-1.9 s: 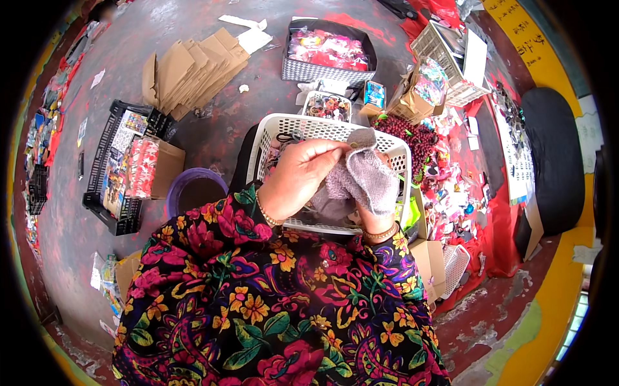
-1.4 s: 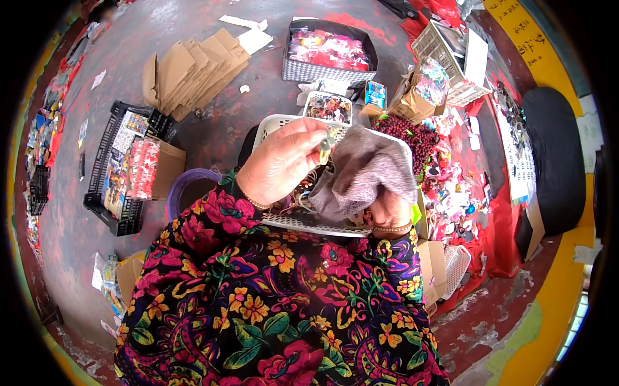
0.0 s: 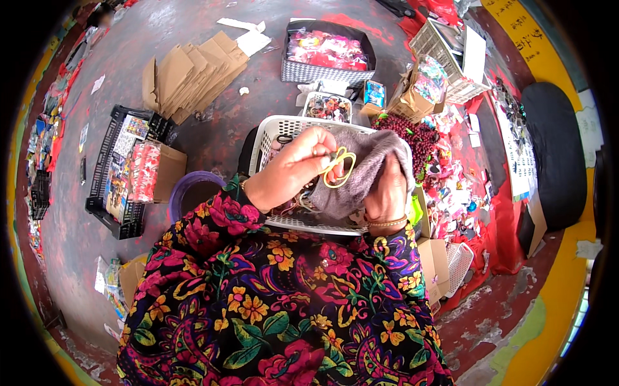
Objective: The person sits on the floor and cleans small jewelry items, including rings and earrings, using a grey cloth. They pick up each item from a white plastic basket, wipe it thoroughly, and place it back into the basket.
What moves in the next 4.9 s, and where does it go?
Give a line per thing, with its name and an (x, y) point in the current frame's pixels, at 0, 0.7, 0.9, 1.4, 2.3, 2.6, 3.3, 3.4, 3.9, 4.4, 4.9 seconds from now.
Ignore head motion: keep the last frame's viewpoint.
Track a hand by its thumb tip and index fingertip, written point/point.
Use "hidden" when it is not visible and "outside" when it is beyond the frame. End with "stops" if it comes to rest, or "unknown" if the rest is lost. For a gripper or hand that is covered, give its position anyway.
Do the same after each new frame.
grey-purple cloth: (366, 169) (349, 170) (352, 175) (353, 173) (350, 172) (349, 175) (345, 171) (346, 174) (345, 183) (346, 174) (351, 158)
yellow hair tie with charm: (338, 167) (326, 177) (330, 161) (330, 188) (322, 197) (322, 199) (322, 196) (322, 194) (339, 155) (314, 136) (319, 138)
left hand: (329, 160)/(334, 154) (322, 158)/(327, 144) (314, 147)/(316, 134) (337, 177)/(330, 178) (335, 178)/(333, 179) (324, 165)/(329, 168) (329, 164)/(326, 174) (325, 156)/(325, 170) (329, 171)/(345, 152) (311, 144)/(322, 137) (321, 146)/(331, 140)
right hand: (390, 150)/(377, 140) (346, 174)/(338, 155) (358, 170)/(350, 145) (353, 177)/(345, 158) (347, 179)/(334, 157) (352, 183)/(335, 158) (342, 178)/(328, 162) (339, 183)/(327, 165) (365, 159)/(345, 147) (370, 145)/(354, 137) (345, 162)/(343, 142)

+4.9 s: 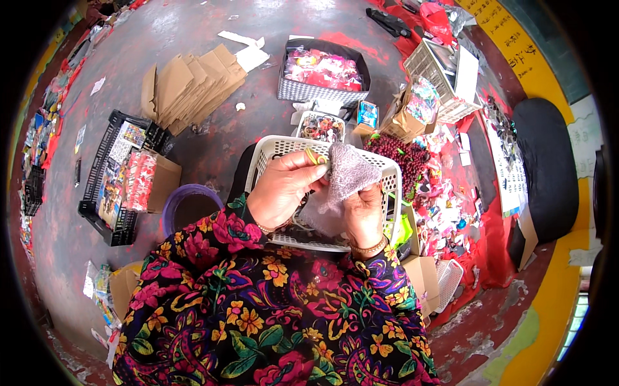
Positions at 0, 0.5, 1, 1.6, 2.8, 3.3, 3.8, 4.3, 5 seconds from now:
grey-purple cloth: (346, 179) (348, 192) (357, 187) (331, 213) (349, 198) (325, 217) (326, 213) (345, 221) (364, 214)
yellow hair tie with charm: (316, 159) (306, 162) (317, 186) hidden (301, 178) (312, 96) hidden hidden hidden
left hand: (318, 167)/(328, 162) (304, 161)/(316, 161) (307, 194)/(314, 189) (304, 229)/(312, 223) (288, 180)/(299, 171) (308, 102)/(311, 98) (322, 111)/(324, 110) (310, 88)/(310, 90) (295, 174)/(293, 174)
right hand: (340, 182)/(339, 163) (373, 178)/(356, 158) (380, 188)/(372, 169) (321, 232)/(313, 216) (362, 205)/(361, 176) (324, 239)/(313, 223) (329, 233)/(313, 218) (361, 230)/(350, 215) (408, 208)/(391, 188)

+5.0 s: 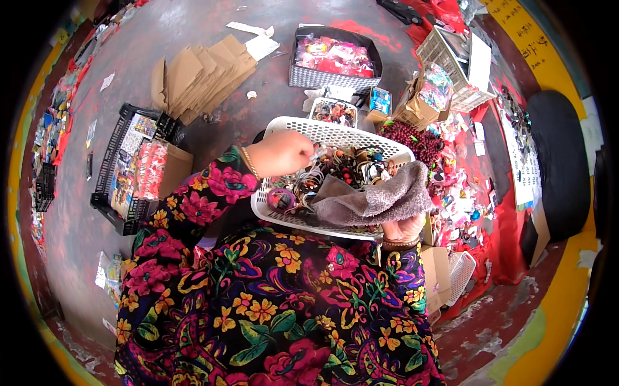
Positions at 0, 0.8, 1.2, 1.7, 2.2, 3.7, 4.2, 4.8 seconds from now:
grey-purple cloth: (375, 200) (372, 194) (371, 193) (365, 187) (371, 190) (364, 183) (368, 183) (370, 185)
white hair tie with flower charms: hidden (308, 142) (309, 141) (331, 154) (334, 164) (327, 176) (337, 176) (344, 194)
left hand: (305, 159)/(303, 159) (305, 136)/(309, 136) (303, 134)/(306, 138) (309, 145)/(319, 145) (328, 167)/(349, 154) (338, 181)/(346, 176) (337, 181)/(347, 170) (347, 197)/(354, 187)
right hand: (421, 194)/(404, 173) (412, 188)/(394, 170) (410, 185)/(392, 169) (387, 194)/(378, 170) (366, 186)/(365, 168) (364, 188)/(363, 160) (386, 167)/(372, 151) (362, 182)/(363, 168)

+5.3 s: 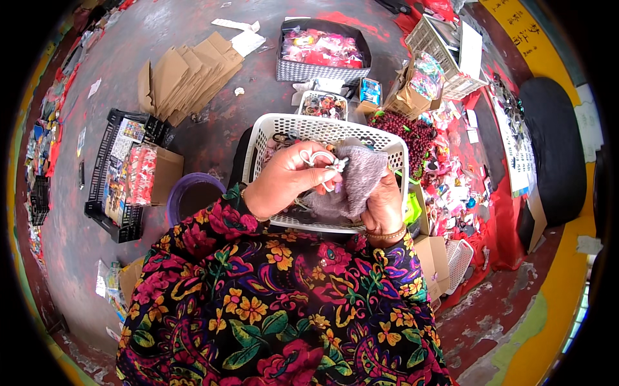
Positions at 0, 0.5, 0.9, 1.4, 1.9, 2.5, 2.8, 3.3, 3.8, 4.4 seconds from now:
white hair tie with flower charms: (326, 166) (335, 177) (327, 162) (328, 168) (325, 170) (325, 166) (329, 176) (328, 171) (333, 182) (327, 183)
left hand: (329, 172)/(335, 165) (334, 184)/(342, 173) (327, 166)/(332, 159) (330, 180)/(334, 169) (324, 169)/(330, 167) (327, 175)/(334, 172) (325, 179)/(335, 174) (322, 171)/(331, 166) (331, 184)/(342, 179) (326, 186)/(337, 181)
right hand: (361, 171)/(357, 152) (368, 173)/(358, 157) (374, 168)/(360, 151) (352, 172)/(346, 161) (346, 175)/(343, 158) (348, 178)/(339, 158) (351, 178)/(345, 163) (351, 184)/(349, 167) (348, 190)/(347, 173) (347, 191)/(343, 178)

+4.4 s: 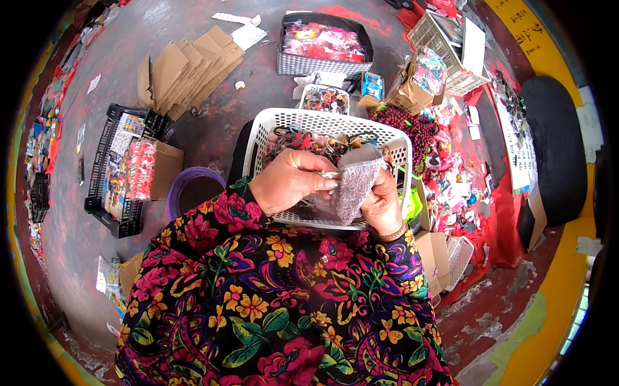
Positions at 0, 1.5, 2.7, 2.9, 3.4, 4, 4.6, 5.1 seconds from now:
grey-purple cloth: (354, 182) (375, 172) (366, 169) (357, 172) (347, 185) (369, 170) (338, 184) (363, 175)
white hair tie with flower charms: (330, 177) (328, 156) (331, 162) (324, 169) (322, 181) (324, 167) (315, 181) (326, 170)
left hand: (329, 180)/(340, 175) (325, 156)/(337, 149) (332, 171)/(341, 162) (332, 175)/(339, 169) (334, 194)/(335, 192) (327, 172)/(335, 167) (331, 194)/(339, 192) (329, 177)/(336, 171)
right hand: (351, 185)/(347, 172) (416, 161)/(386, 141) (381, 150)/(367, 138) (356, 172)/(351, 152) (349, 179)/(339, 164) (393, 150)/(382, 134) (343, 180)/(344, 177) (379, 154)/(372, 141)

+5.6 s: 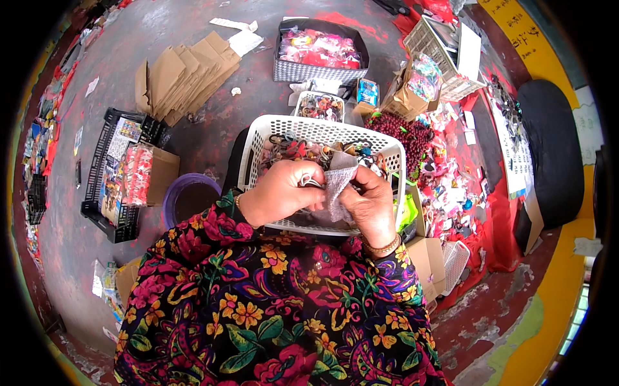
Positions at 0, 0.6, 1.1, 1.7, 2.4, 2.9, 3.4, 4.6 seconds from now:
grey-purple cloth: (339, 185) (353, 185) (345, 190) (332, 186) (338, 197) (351, 190) (337, 187) (343, 188)
white hair tie with flower charms: (310, 181) (312, 170) (317, 174) (322, 165) (319, 165) (317, 165) (321, 186) (323, 171)
left hand: (322, 196)/(325, 192) (317, 175)/(322, 169) (313, 166)/(319, 164) (319, 170)/(319, 168) (328, 197)/(334, 196) (309, 158)/(310, 157) (321, 175)/(319, 174) (320, 168)/(321, 166)
right hand: (338, 186)/(336, 177) (378, 165)/(368, 156) (371, 166)/(357, 157) (342, 179)/(339, 157) (346, 174)/(337, 165) (389, 161)/(378, 159) (343, 186)/(340, 165) (363, 171)/(357, 160)

